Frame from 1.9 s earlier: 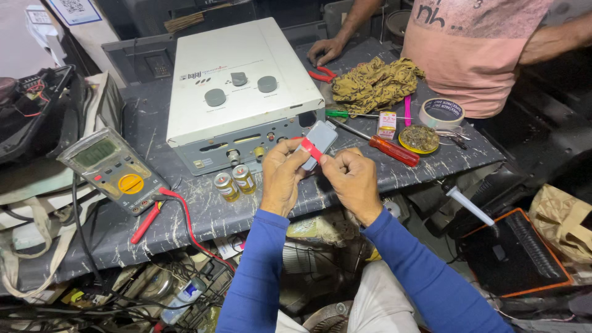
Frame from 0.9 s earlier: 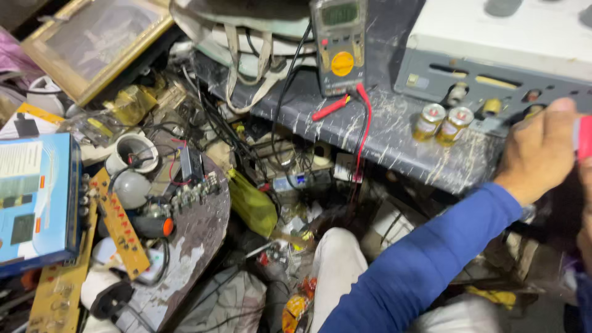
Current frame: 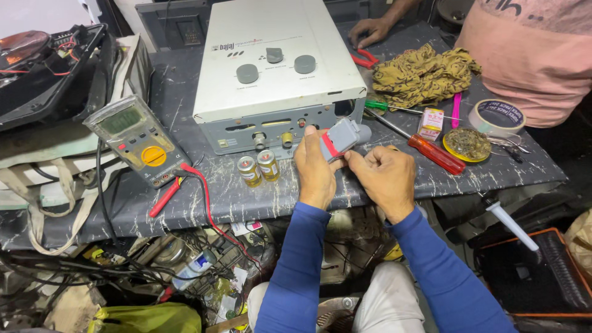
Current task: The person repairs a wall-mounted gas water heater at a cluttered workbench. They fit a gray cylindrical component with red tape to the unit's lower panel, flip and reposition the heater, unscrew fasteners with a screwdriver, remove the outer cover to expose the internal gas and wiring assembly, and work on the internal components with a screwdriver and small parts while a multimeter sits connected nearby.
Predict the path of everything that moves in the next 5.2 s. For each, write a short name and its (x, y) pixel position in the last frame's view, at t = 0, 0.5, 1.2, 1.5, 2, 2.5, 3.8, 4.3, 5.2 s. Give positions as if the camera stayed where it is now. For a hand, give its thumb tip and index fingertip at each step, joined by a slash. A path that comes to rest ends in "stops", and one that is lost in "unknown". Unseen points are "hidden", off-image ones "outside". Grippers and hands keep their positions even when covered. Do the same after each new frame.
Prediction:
gray plastic battery holder with red tape: (342, 139) (329, 138) (318, 142) (316, 141) (316, 143) (317, 143) (317, 142) (346, 165) (370, 162)
red electrical tape roll: hidden hidden (350, 178) (367, 165) (363, 147) (360, 143) (346, 126) (348, 138) (353, 143)
left hand: (307, 128)/(330, 131) (306, 130)/(325, 132) (316, 138)/(298, 129) (309, 139)/(300, 131) (307, 137)/(307, 130) (307, 140)/(304, 128) (335, 158)/(310, 129) (344, 186)/(343, 147) (395, 186)/(384, 157)
right hand: (348, 154)/(365, 168) (334, 146)/(354, 160) (329, 185)/(344, 179) (345, 173)/(361, 172) (344, 145)/(357, 146) (344, 149)/(352, 146) (344, 148)/(348, 138) (361, 147)/(359, 136) (364, 136)/(358, 132)

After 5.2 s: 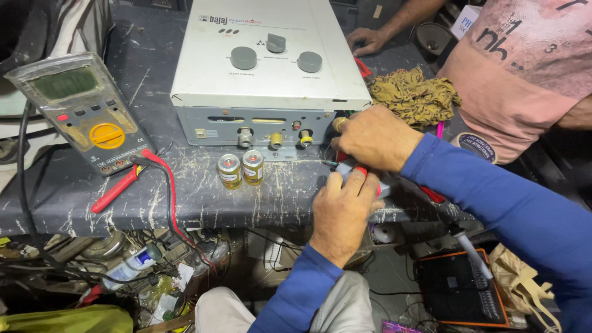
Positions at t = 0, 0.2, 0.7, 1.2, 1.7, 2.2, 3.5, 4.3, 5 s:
gray plastic battery holder with red tape: (359, 178) (358, 178) (354, 174) (346, 186) (358, 178) (365, 177) (354, 167) (323, 148) (323, 155)
red electrical tape roll: (340, 154) (341, 151) (350, 146) (352, 139) (361, 156) (386, 226) (378, 194) (348, 170) (350, 174)
left hand: (381, 206)/(374, 176) (384, 205)/(376, 181) (383, 200)/(377, 193) (363, 197)/(353, 176) (365, 195)/(340, 144) (366, 201)/(346, 158) (357, 169)/(340, 140) (336, 171)/(326, 143) (326, 188)/(332, 135)
right hand: (353, 148)/(347, 144) (358, 152)/(338, 139) (367, 165)/(354, 149) (350, 154)/(352, 143) (354, 144)/(362, 148) (384, 186)/(386, 186) (367, 197)/(374, 196) (342, 188)/(342, 176) (344, 191)/(360, 187)

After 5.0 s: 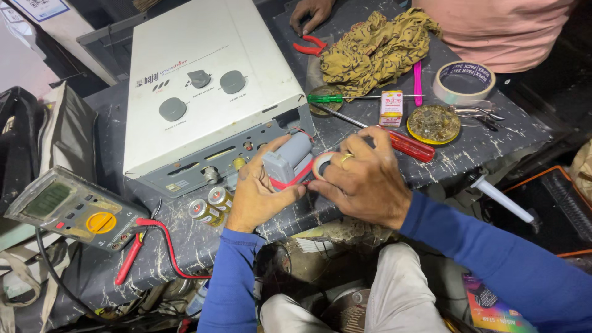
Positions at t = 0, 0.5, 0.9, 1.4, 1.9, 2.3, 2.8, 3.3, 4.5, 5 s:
gray plastic battery holder with red tape: (290, 160) (287, 159) (288, 153) (282, 162) (291, 153) (302, 150) (342, 144) (302, 172) stops
red electrical tape roll: (325, 166) (328, 146) (323, 139) (346, 111) (371, 80) (386, 87) stops
pair of gold batteries: (214, 206) (214, 206) (214, 206) (214, 206) (214, 206) (214, 206) (214, 206) (214, 206) (453, 114) (465, 99)
left hand: (304, 190)/(291, 137) (299, 187)/(286, 143) (313, 162)/(286, 149) (307, 167)/(282, 147) (309, 169)/(282, 146) (312, 171)/(291, 142) (221, 206)/(195, 184) (180, 186)/(139, 145) (170, 190)/(130, 158) (158, 185)/(136, 149)
right hand: (319, 190)/(335, 178) (319, 164)/(331, 154) (314, 158)/(322, 146) (350, 98)/(360, 95) (349, 91)/(358, 78) (331, 174)/(322, 130) (336, 179)/(328, 108) (324, 183)/(310, 139) (450, 125)/(437, 104) (458, 124)/(454, 68)

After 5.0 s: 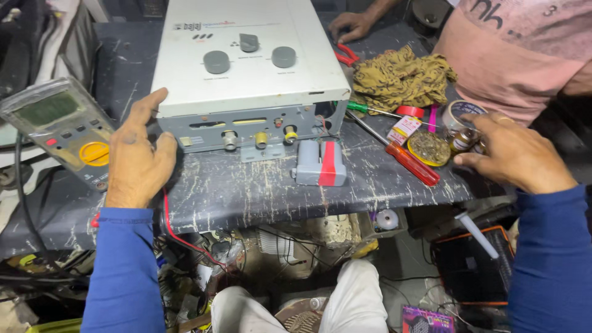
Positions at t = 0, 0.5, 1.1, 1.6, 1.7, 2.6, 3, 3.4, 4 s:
gray plastic battery holder with red tape: (320, 163) (320, 163) (313, 163) (368, 129) (360, 131) (340, 125) (336, 119) (337, 119) (358, 125)
white gas water heater: (250, 57) (245, 49) (247, 52) (247, 55) (247, 55) (247, 55) (247, 55) (247, 55) (251, 79)
left hand: (170, 134)/(160, 89) (160, 75)/(175, 69) (175, 90)/(169, 85) (211, 146)/(170, 124) (263, 159)/(254, 142) (327, 162)/(324, 136) (323, 146)/(315, 131) (316, 146)/(299, 130) (188, 109)/(134, 87)
right hand: (456, 162)/(465, 114) (341, 91)/(334, 72) (300, 190)/(320, 142) (402, 130)/(351, 121) (382, 133)/(347, 122) (330, 143)/(332, 130) (327, 135)/(346, 120) (322, 143)/(340, 101) (330, 164)/(345, 124)

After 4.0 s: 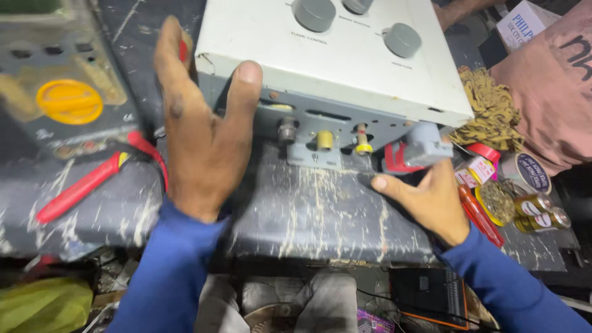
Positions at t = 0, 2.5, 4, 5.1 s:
white gas water heater: (328, 51) outside outside outside
right hand: (375, 183)/(406, 142) outside unknown

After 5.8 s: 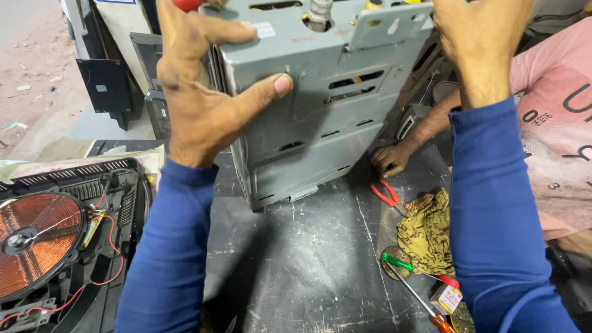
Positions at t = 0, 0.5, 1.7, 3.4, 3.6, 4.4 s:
gray plastic battery holder with red tape: hidden hidden (536, 72) outside stops
white gas water heater: (314, 97) (324, 95) (377, 114) (329, 291) (346, 304) (346, 304)
red-handled screwdriver: (435, 316) (435, 316) (435, 316) (435, 316) (435, 316) (474, 329)
left hand: (292, 89)/(243, 38) (299, 71)/(253, 14) (325, 209)/(218, 48) outside outside (325, 291)/(298, 273)
right hand: (448, 6)/(475, 1) outside (579, 77)/(560, 49) outside/(465, 318) outside/(469, 332) outside

